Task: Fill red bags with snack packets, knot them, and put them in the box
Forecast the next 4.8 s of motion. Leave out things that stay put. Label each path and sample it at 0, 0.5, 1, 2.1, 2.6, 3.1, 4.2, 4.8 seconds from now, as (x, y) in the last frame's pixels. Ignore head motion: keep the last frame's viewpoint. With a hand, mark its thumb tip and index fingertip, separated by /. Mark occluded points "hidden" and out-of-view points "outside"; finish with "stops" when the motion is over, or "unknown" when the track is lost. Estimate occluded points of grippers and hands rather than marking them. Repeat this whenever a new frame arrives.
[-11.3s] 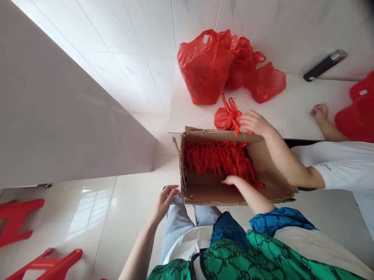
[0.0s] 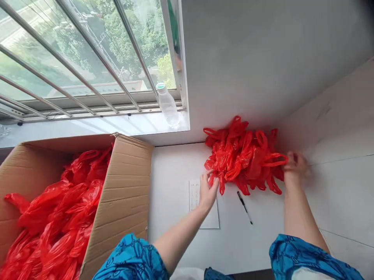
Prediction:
bunch of knotted red bags: (243, 159) (250, 157) stops
knotted red plastic bag: hidden hidden (234, 149) (199, 227) (201, 224) (202, 214) (202, 214) (203, 222)
left hand: (218, 178)/(214, 170) (200, 255)/(202, 246) (200, 261)/(204, 258) unknown

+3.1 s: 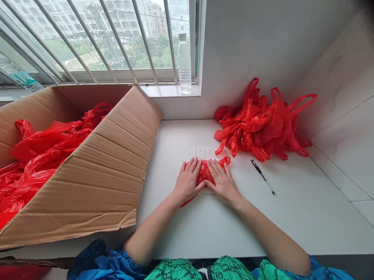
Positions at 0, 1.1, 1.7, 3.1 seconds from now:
knotted red plastic bag: (205, 174) (205, 174) (206, 180) (206, 185)
left hand: (206, 183)/(202, 162) (207, 183)/(203, 163) (199, 191)/(209, 174) (203, 181)/(206, 170)
right hand: (205, 182)/(207, 162) (204, 183)/(205, 163) (216, 180)/(212, 175) (209, 182)/(206, 167)

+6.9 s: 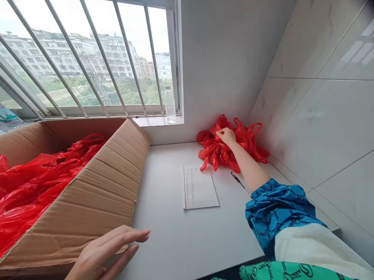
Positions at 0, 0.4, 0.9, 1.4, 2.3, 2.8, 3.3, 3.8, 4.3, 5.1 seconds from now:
red plastic bag with snack packets: (217, 145) (192, 159) (193, 185) (193, 188) (195, 193) (194, 191) (195, 188) (199, 184) (199, 207) (199, 207)
left hand: (132, 249)/(147, 235) (175, 205)/(181, 201) (188, 189)/(189, 186) (180, 180)/(183, 183) (191, 187)/(193, 187) (193, 191)/(194, 183) (182, 180)/(181, 173) (176, 184)/(166, 169) (173, 219)/(172, 225) (174, 235)/(160, 199)
right hand: (217, 132)/(218, 134) (204, 159)/(203, 156) (201, 188)/(201, 184) (204, 185)/(206, 185) (202, 187)/(200, 186) (200, 188)/(200, 182) (208, 179)/(208, 170) (232, 174)/(242, 164) (215, 213)/(211, 191) (233, 187)/(234, 170)

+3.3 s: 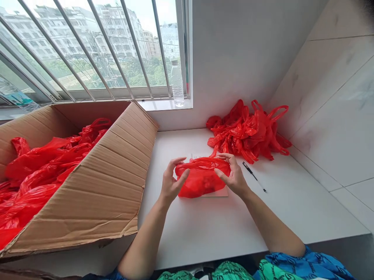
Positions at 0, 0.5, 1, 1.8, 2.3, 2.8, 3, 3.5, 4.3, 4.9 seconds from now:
red plastic bag with snack packets: (202, 178) (207, 176) (205, 199) (207, 202) (206, 181) (202, 177) (201, 176) (202, 173) stops
left hand: (188, 169)/(187, 161) (181, 175)/(169, 158) (176, 215)/(176, 219) (178, 228)/(163, 191) (182, 154)/(190, 158) (199, 155)/(198, 161) (203, 162)/(202, 160) (198, 162)/(195, 165) (198, 161)/(196, 160) (198, 156)/(196, 156)
right hand: (216, 169)/(218, 159) (248, 168)/(263, 158) (222, 205)/(219, 182) (247, 183)/(250, 164) (228, 140)/(223, 141) (194, 154)/(190, 148) (205, 142)/(197, 144) (207, 154)/(206, 147) (194, 163)/(189, 161) (203, 151)/(201, 155)

